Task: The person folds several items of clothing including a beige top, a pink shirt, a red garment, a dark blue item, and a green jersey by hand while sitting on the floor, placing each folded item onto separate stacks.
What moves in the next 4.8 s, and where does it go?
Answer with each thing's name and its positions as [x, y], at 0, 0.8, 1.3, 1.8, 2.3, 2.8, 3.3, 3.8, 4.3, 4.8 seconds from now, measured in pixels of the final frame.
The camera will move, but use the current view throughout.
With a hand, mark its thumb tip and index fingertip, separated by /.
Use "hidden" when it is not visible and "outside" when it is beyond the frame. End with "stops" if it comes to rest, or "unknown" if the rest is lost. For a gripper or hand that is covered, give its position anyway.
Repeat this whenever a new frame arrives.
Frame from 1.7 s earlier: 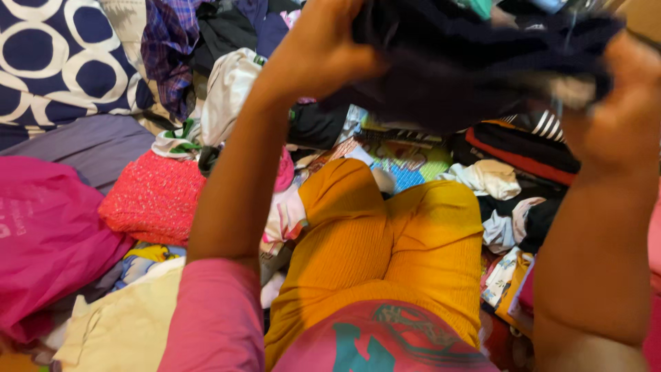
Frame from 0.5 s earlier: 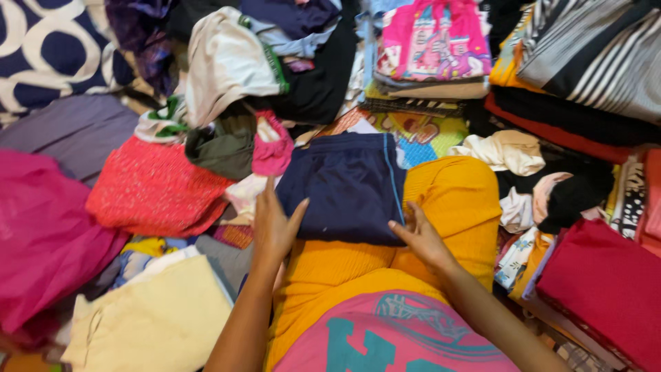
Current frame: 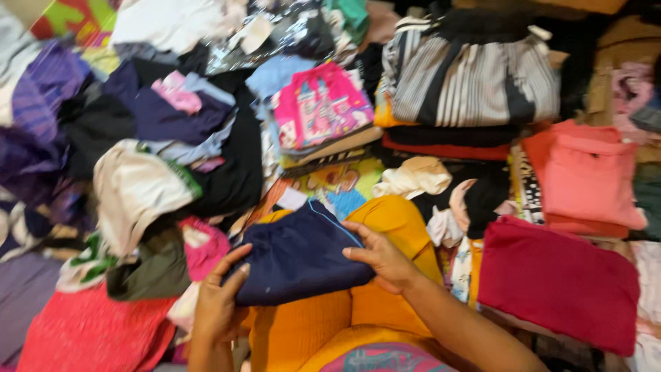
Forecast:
navy blue shorts: [302, 255] outside outside outside [435, 71] stops
green basketball jersey: [134, 196] [134, 196] [134, 196] [134, 196] [134, 196] [134, 196] [156, 215] [377, 192] [309, 214] [314, 214]
left hand: [251, 267]/[252, 246] [439, 59]/[436, 28] [473, 45]/[466, 12] [475, 72]/[473, 34] [453, 127]/[450, 90] [312, 190]/[305, 169] [228, 200]/[216, 200] [303, 152]/[301, 148] [357, 211]/[357, 208] [362, 227]/[361, 225]
right hand: [345, 255]/[336, 227] [542, 59]/[559, 33] [475, 21]/[478, 4] [476, 51]/[488, 22] [464, 71]/[485, 36] [354, 212]/[342, 197] [321, 234]/[312, 210] [414, 190]/[414, 172] [359, 230]/[354, 196] [369, 223]/[365, 222]

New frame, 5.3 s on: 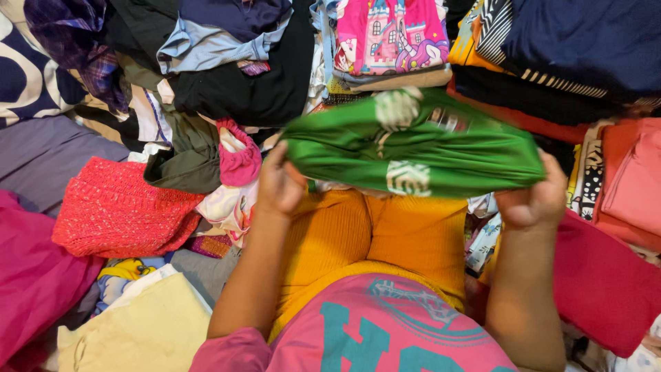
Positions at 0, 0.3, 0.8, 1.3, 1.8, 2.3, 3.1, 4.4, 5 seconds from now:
green basketball jersey: [413, 147] [400, 180] [446, 158] [405, 211] [391, 140] [366, 166] [450, 116] [411, 111] [415, 48]
left hand: [285, 144]/[298, 133] [375, 181]/[348, 130] [353, 148]/[367, 139] [387, 203]/[419, 177] [254, 132]/[261, 102] [326, 156]/[337, 116] [304, 106]/[307, 93] outside outside
right hand: [533, 145]/[513, 138] [443, 158]/[425, 156] [575, 154]/[547, 133] [430, 179]/[423, 159] [548, 171]/[540, 154] [477, 154]/[466, 120] [623, 69]/[623, 69] [590, 108]/[588, 93] [606, 28]/[624, 4]

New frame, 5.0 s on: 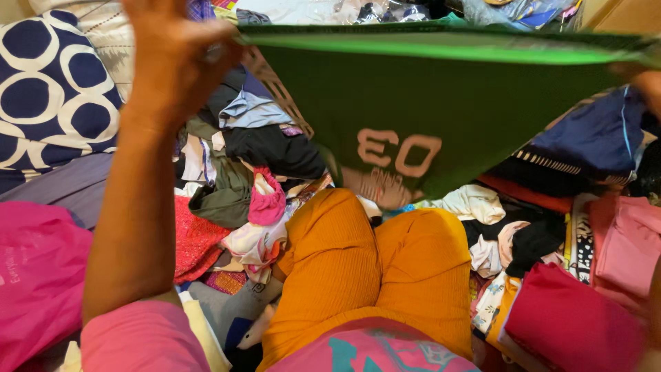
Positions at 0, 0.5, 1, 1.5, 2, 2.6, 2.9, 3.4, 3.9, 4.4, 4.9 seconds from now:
green basketball jersey: [418, 109] [387, 121] [362, 270] [344, 219] [381, 143] [374, 163] [377, 182] [406, 199] [529, 256] [521, 230] [438, 261]
left hand: [236, 60]/[234, 50] [197, 77]/[202, 73] [189, 178]/[205, 168] [278, 229]/[278, 232] [259, 91]/[248, 74] [236, 124]/[237, 115] [278, 125]/[269, 114] [425, 200]/[427, 170] [469, 188]/[474, 160] [489, 174]/[480, 158] [383, 296]/[390, 290]
right hand: [557, 106]/[566, 91] [570, 121]/[576, 116] [588, 297]/[567, 307] [419, 229]/[420, 204] [500, 130]/[511, 115] [518, 168]/[521, 158] [497, 154]/[501, 153] [433, 209]/[439, 196] [551, 238]/[560, 222] [632, 225]/outside [494, 353]/[479, 332]

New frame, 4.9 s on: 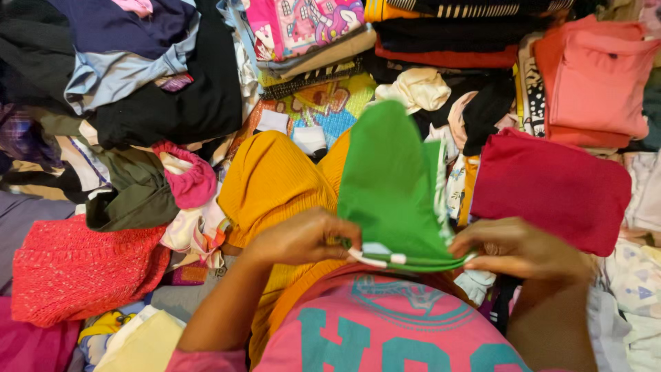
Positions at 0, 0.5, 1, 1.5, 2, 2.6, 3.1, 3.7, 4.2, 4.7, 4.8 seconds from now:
green basketball jersey: [398, 196] [384, 170] [390, 176] [479, 163] [645, 100] [622, 34] [602, 47] hidden hidden hidden hidden
small bright pink underwear: [187, 177] [187, 177] [187, 177] [187, 177] [187, 177] [187, 177] [187, 177] [187, 177] [164, 158] [271, 165] [283, 131]
pink princess print top: [196, 229] [196, 229] [196, 229] [196, 229] [196, 229] [196, 229] [196, 229] [196, 229] [196, 229] [196, 229] [179, 218]
left hand: [350, 261]/[356, 252] [353, 141]/[348, 119] [375, 153]/[354, 135] [359, 146]/[355, 138] [566, 83]/[571, 69] [568, 102]/[601, 67] [559, 112]/[576, 93] [242, 169]/[235, 160] [183, 172]/[169, 165] [221, 226]/[182, 207] [198, 233]/[182, 227]
right hand: [474, 264]/[456, 248] [431, 144]/[438, 126] [408, 167]/[417, 157] [464, 170]/[451, 158] outside/[656, 112] [593, 109]/[634, 76] [576, 122]/[597, 90] [341, 189]/[326, 179] [325, 197]/[317, 186] [281, 148]/[276, 140] [298, 120]/[295, 113]

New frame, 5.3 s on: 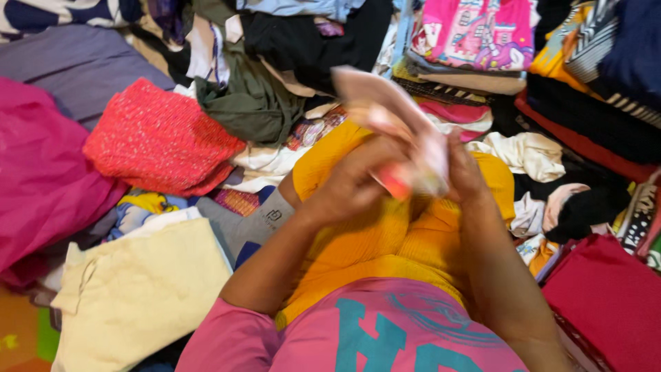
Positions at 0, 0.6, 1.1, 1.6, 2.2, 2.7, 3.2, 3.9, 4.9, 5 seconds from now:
pink princess print top: [403, 134] [488, 184] [397, 175] [359, 186] [360, 195] [380, 185] [386, 179] [506, 163] [475, 196] [452, 189]
left hand: [393, 181]/[400, 164] [454, 206]/[459, 181] [381, 156]/[385, 157] [341, 134]/[332, 122] [381, 178]/[379, 142] [318, 180]/[317, 176] [407, 148]/[419, 142] [462, 100]/[472, 106] [517, 172]/[519, 178] [477, 152]/[486, 124]
right hand: [438, 146]/[441, 132] [567, 157]/[527, 130] [453, 175]/[440, 152] [420, 205]/[429, 182] [400, 165]/[399, 157] [468, 177]/[468, 173] [418, 166]/[424, 160] [577, 157]/[557, 143] [446, 200]/[448, 165] [445, 208]/[446, 170]

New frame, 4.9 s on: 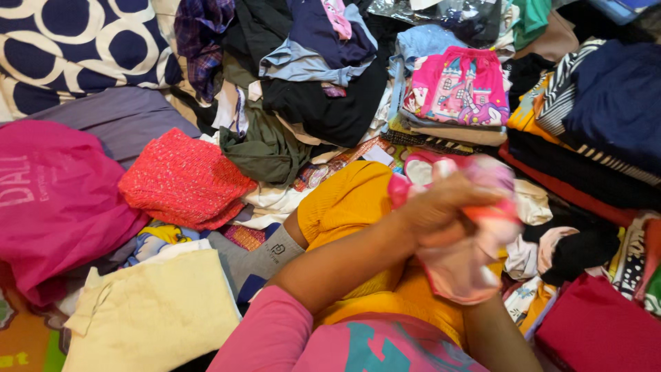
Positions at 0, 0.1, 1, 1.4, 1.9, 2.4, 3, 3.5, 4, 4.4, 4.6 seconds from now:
pink princess print top: [465, 227] [444, 221] [509, 193] [461, 231] [520, 250] [457, 165] [468, 164] [469, 134] [454, 145] [481, 70] [449, 103]
left hand: [491, 200]/[494, 205] [456, 183]/[463, 159] [414, 170]/[423, 158] [458, 240]/[496, 211] [365, 195]/[385, 186] [351, 129]/[354, 113] [359, 41]/[372, 55] outside [327, 78]/[316, 72] [330, 39]/[322, 28] [290, 26]/[285, 13]
right hand: [437, 231]/[439, 199] [437, 238]/[437, 203] [637, 211]/[620, 183] [415, 218]/[416, 202] [444, 278]/[433, 253] [519, 228]/[511, 204] [558, 176]/[567, 147] [623, 151]/[602, 173] [621, 157]/[630, 145] [635, 135]/[638, 123] [644, 130]/[655, 119]

